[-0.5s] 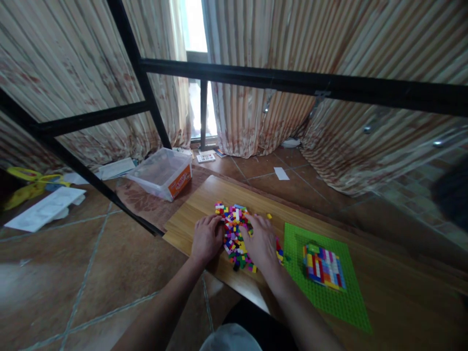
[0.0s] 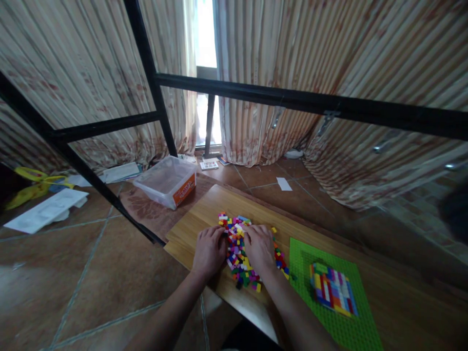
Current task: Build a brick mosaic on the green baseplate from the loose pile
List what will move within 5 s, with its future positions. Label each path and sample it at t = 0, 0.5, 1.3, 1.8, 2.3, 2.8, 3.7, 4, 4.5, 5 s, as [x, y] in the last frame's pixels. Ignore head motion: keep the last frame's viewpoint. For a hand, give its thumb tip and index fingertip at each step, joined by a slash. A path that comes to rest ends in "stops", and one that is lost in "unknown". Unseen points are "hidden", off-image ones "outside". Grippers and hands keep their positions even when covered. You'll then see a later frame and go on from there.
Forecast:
long white brick: [240, 229] [249, 238] [263, 286] [267, 343] [259, 323] [252, 305] [310, 329] outside [331, 345] [270, 261]
small pink brick: hidden hidden [261, 289] [263, 338] [256, 321] [249, 306] [251, 277] hidden hidden hidden
small yellow brick: hidden hidden [272, 292] [278, 347] [267, 266] hidden hidden hidden hidden hidden
left hand: [224, 240]/[228, 232] [223, 238]/[227, 229] [268, 301]/[271, 293] outside unknown
right hand: [246, 233]/[239, 229] [258, 242]/[252, 239] [273, 301]/[264, 290] outside [268, 270]/[261, 263] [261, 305]/[250, 297] [326, 345]/[304, 337] outside outside [271, 261]/[265, 259]

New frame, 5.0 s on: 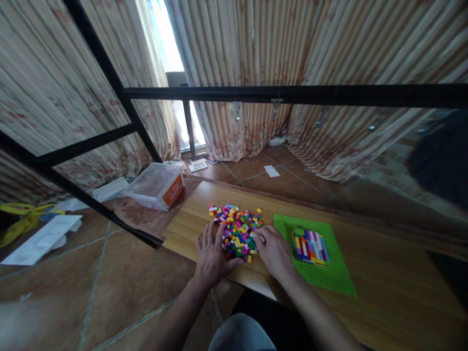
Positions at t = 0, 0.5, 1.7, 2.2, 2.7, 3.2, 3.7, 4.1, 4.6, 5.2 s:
long white brick: [257, 236] hidden [259, 233] [259, 233] [259, 233] [259, 233] [259, 233] [258, 233] [258, 231] [333, 238]
left hand: [240, 259]/[222, 226] [242, 252]/[227, 221] [240, 241]/[229, 219] [239, 238]/[227, 221] stops
right hand: [256, 235]/[252, 235] [238, 223]/[238, 225] [329, 234]/[323, 234] [327, 236]/[317, 234] [324, 228]/[318, 231] [320, 229]/[314, 232] [336, 238]/[327, 236] [263, 239]/[258, 235] [261, 235]/[258, 237] [338, 239]/[331, 240]

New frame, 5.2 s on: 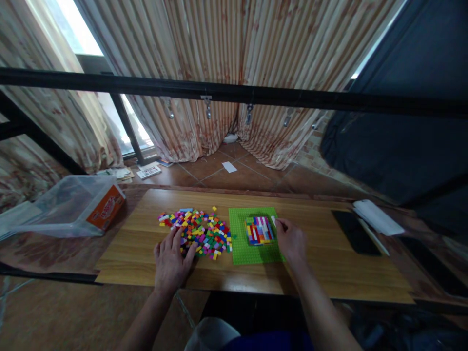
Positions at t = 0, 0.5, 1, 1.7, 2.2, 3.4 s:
right hand: [278, 221]/[275, 223] [271, 222]/[268, 223] [267, 222]/[267, 219] [267, 241]/[277, 228] [253, 240]/[273, 221] [265, 241]/[273, 215]

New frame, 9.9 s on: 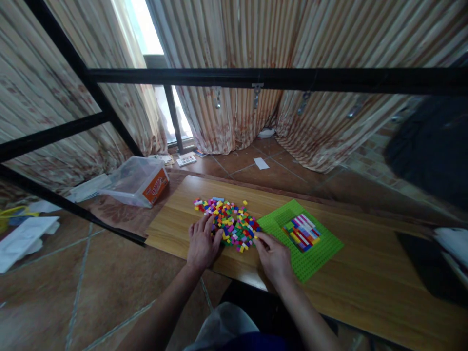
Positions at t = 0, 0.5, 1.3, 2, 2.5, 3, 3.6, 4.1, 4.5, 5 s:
magenta brick: hidden hidden [253, 233] [325, 233] [319, 226] [315, 227] [314, 226] [317, 231] stops
right hand: [256, 239]/[251, 235] [237, 230]/[231, 225] [253, 234]/[250, 236] [328, 236]/[323, 234] [323, 230]/[317, 227] [317, 228]/[314, 226] [315, 227]/[313, 226] [344, 240]/[342, 236] [302, 251]/[299, 245] [254, 245]/[252, 238]

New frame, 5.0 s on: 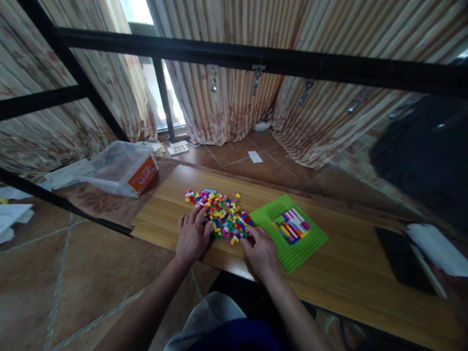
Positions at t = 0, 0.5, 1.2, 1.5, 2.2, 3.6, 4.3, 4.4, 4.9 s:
right hand: [244, 238]/[243, 231] [251, 238]/[246, 233] [250, 233]/[245, 231] [245, 231]/[237, 224] [243, 231]/[238, 227] [311, 231]/[312, 227] [310, 231]/[310, 227] stops

